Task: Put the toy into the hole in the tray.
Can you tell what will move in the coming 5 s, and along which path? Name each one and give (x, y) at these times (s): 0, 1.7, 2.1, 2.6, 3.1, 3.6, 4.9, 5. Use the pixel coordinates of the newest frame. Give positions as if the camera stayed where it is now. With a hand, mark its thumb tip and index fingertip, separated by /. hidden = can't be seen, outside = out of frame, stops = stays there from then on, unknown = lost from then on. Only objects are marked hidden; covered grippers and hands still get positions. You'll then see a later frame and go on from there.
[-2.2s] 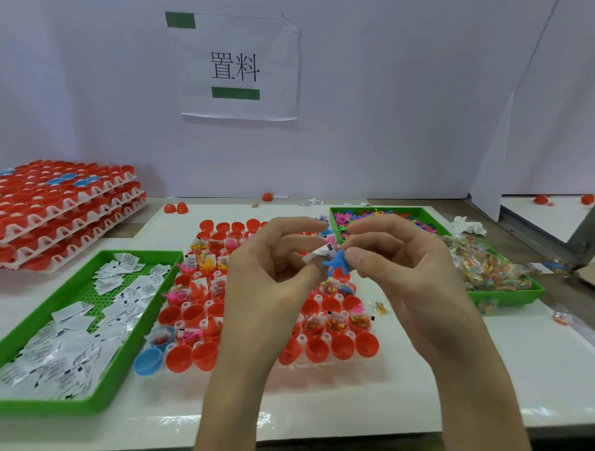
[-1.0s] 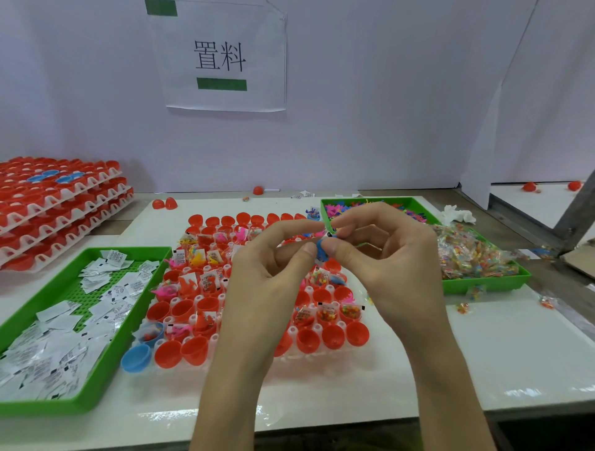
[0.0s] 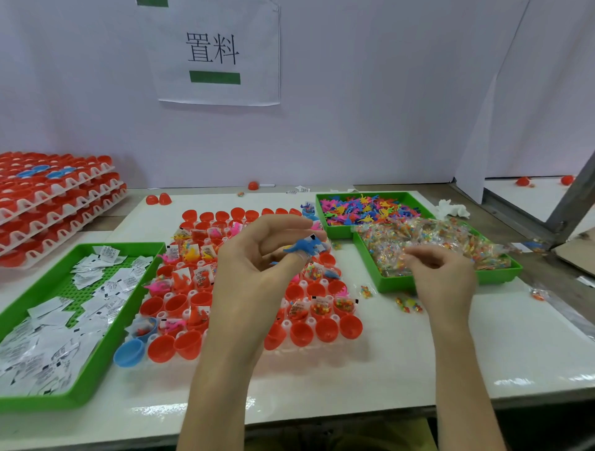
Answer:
blue plastic toy: (303, 246) (303, 232) (306, 239) (321, 188) (295, 201) (294, 200) (293, 209) (293, 209)
white paper strip: (313, 239) (310, 223) (318, 231) (332, 182) hidden hidden hidden hidden
left hand: (309, 251)/(318, 226) (313, 244)/(291, 224) (308, 245)/(304, 232) (232, 222)/(231, 214) (211, 228)/(213, 216) (198, 229)/(198, 217) (116, 293)/(129, 269) (113, 300)/(130, 273)
right hand: (406, 256)/(404, 248) (305, 233)/(310, 210) (314, 244)/(312, 223) (325, 189)/(328, 179) (297, 193)/(294, 192) (297, 195)/(296, 195) (357, 209)/(362, 216) (359, 211)/(361, 218)

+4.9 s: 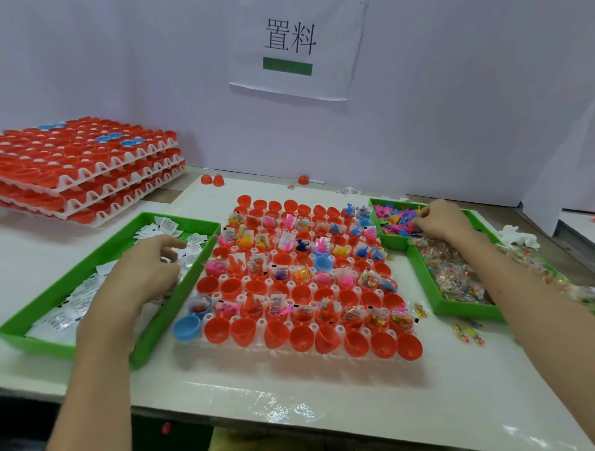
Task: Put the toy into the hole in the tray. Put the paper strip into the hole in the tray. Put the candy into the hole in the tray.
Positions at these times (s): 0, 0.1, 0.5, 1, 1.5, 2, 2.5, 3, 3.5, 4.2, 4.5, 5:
pink plastic toy: hidden hidden hidden hidden (381, 206) (393, 256) (391, 259) (378, 262) (378, 259) (385, 248) (372, 251) (381, 255)
white paper strip: hidden hidden hidden (175, 244) (232, 180) (369, 243) (381, 257) (369, 235) (372, 248) (394, 262) (382, 261) (389, 254)
left hand: (174, 266)/(187, 244) (170, 271)/(187, 248) (182, 270)/(187, 259) (176, 236)/(178, 247) (225, 172)/(247, 211) (358, 242)/(383, 271) (373, 252)/(381, 284) (376, 252)/(367, 269) (374, 251)/(373, 280) (401, 256)/(396, 246) (383, 255)/(380, 257) (393, 262)/(384, 264)
right hand: (414, 221)/(417, 229) (416, 223)/(416, 231) (414, 222)/(414, 227) (427, 194)/(427, 197) (375, 185)/(371, 183) (407, 237)/(389, 234) (390, 236)/(381, 239) (380, 237)/(364, 238) (385, 229)/(373, 237) (395, 220)/(387, 241) (425, 251)/(427, 243) (449, 278)/(450, 275)

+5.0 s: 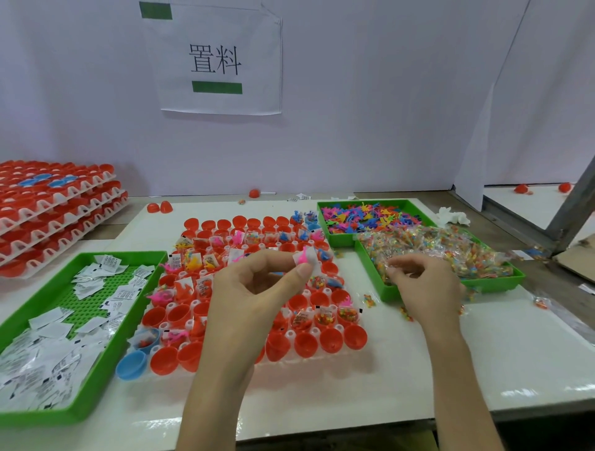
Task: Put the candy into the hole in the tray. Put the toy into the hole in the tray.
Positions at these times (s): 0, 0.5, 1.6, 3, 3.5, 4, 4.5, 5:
pink plastic toy: (302, 258) (299, 254) (296, 255) (292, 263) (284, 208) (277, 216) hidden hidden
white paper strip: (309, 256) (311, 260) (300, 252) (294, 279) hidden hidden hidden hidden
left hand: (311, 262)/(307, 265) (300, 259)/(303, 244) (301, 266)/(295, 263) (289, 262)/(293, 254) (226, 244)/(235, 237) (190, 249)/(199, 242) stops
right hand: (387, 266)/(386, 262) (405, 239)/(407, 232) (299, 257)/(305, 241) (295, 269)/(299, 258) (284, 210)/(283, 205) (273, 214)/(275, 211) (274, 213)/(276, 210) (278, 216)/(277, 215)

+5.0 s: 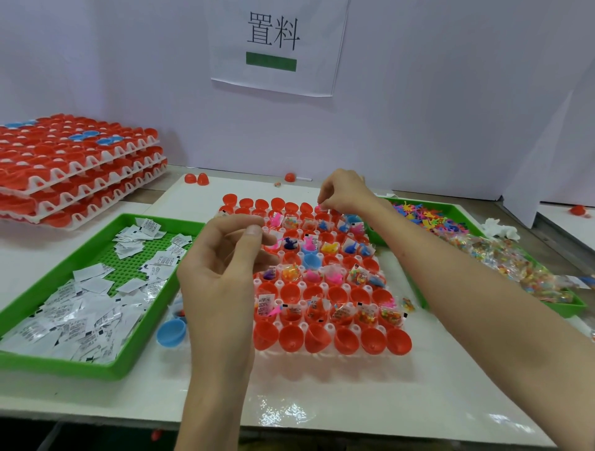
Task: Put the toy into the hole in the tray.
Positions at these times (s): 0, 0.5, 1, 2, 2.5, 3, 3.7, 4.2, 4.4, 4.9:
blue plastic toy: hidden hidden hidden (382, 215) (332, 236) (358, 229) (345, 234) (364, 232) (379, 243) (348, 250)
white paper strip: hidden hidden hidden (200, 207) (341, 215) (362, 207) (358, 222) (382, 222) (390, 230) (353, 242)
clear candy packet: hidden hidden hidden hidden hidden hidden (449, 260) (393, 216) (354, 231) hidden
left hand: (252, 226)/(266, 220) (246, 230)/(259, 222) (169, 264)/(174, 248) (211, 207)/(205, 196) (353, 233)/(352, 205) (365, 209)/(356, 193) (349, 210)/(344, 202) (376, 218)/(363, 207) (392, 233)/(382, 220) (362, 240)/(337, 221)
right hand: (318, 204)/(317, 202) (319, 205)/(315, 200) (396, 213)/(397, 213) (394, 201)/(387, 194) (361, 223)/(350, 213) (402, 233)/(399, 227) (445, 259)/(450, 251) (419, 214)/(415, 204) (404, 230)/(392, 217) (371, 229)/(356, 224)

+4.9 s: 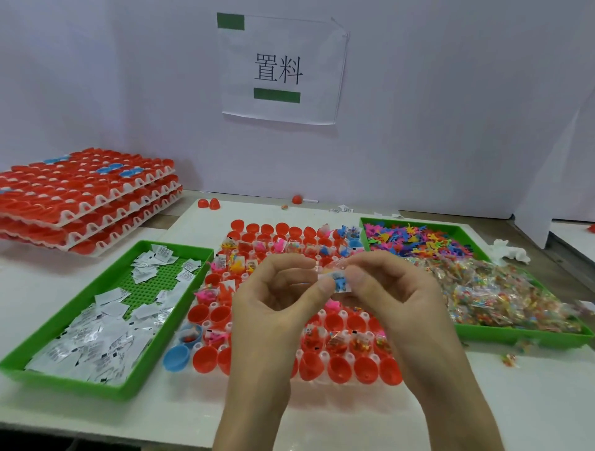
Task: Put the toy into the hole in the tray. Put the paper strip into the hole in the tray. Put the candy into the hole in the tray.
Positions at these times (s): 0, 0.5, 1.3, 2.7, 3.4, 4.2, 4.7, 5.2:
blue plastic toy: (339, 282) (343, 291) hidden (310, 231) stops
orange plastic toy: hidden hidden hidden hidden hidden (413, 228) (329, 241) (323, 261)
white paper strip: hidden hidden hidden hidden hidden (180, 266) (234, 230) (316, 261)
left hand: (339, 282)/(320, 262) (345, 283)/(340, 273) (244, 271)/(256, 271) (180, 279)/(186, 266) (181, 287)/(184, 284) (174, 266)/(181, 255) (226, 226)/(228, 209) (312, 261)/(315, 239)
right hand: (348, 272)/(338, 263) (344, 302)/(346, 286) (302, 219)/(305, 219) (400, 238)/(399, 237) (410, 249)/(410, 249) (411, 225)/(409, 220) (343, 242)/(347, 230) (335, 265)/(344, 261)

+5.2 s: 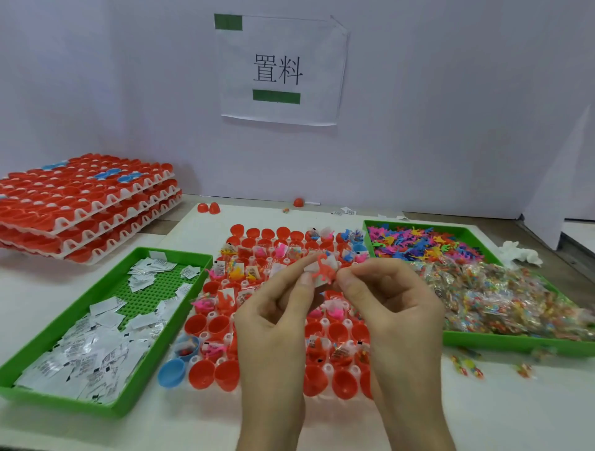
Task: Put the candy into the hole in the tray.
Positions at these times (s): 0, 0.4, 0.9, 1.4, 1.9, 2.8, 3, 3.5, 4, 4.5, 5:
orange plastic toy: (325, 271) (342, 294) (341, 298) (336, 295) (352, 295) (343, 298) (328, 295) hidden hidden hidden hidden
white paper strip: (318, 271) (336, 289) (335, 292) (334, 288) (345, 288) (339, 293) (325, 290) (299, 216) (301, 226) (302, 236) (301, 236)
clear candy packet: hidden hidden hidden (439, 283) (340, 272) (337, 283) hidden hidden hidden hidden hidden
left hand: (313, 271)/(316, 247) (342, 298)/(344, 272) (335, 301)/(343, 276) (335, 298)/(335, 282) (347, 297)/(345, 278) (335, 304)/(333, 284) (322, 298)/(318, 282) (218, 282)/(215, 266) (198, 287)/(192, 274) (191, 289)/(188, 277) (187, 290)/(188, 282)
right hand: (338, 274)/(348, 271) (346, 290)/(359, 281) (428, 316)/(426, 303) (448, 289)/(445, 278) (360, 289)/(348, 274) (337, 307)/(333, 293) (325, 303)/(319, 291) (295, 210)/(298, 214) (298, 222)/(298, 226) (295, 223)/(295, 225) (286, 231)/(288, 228)

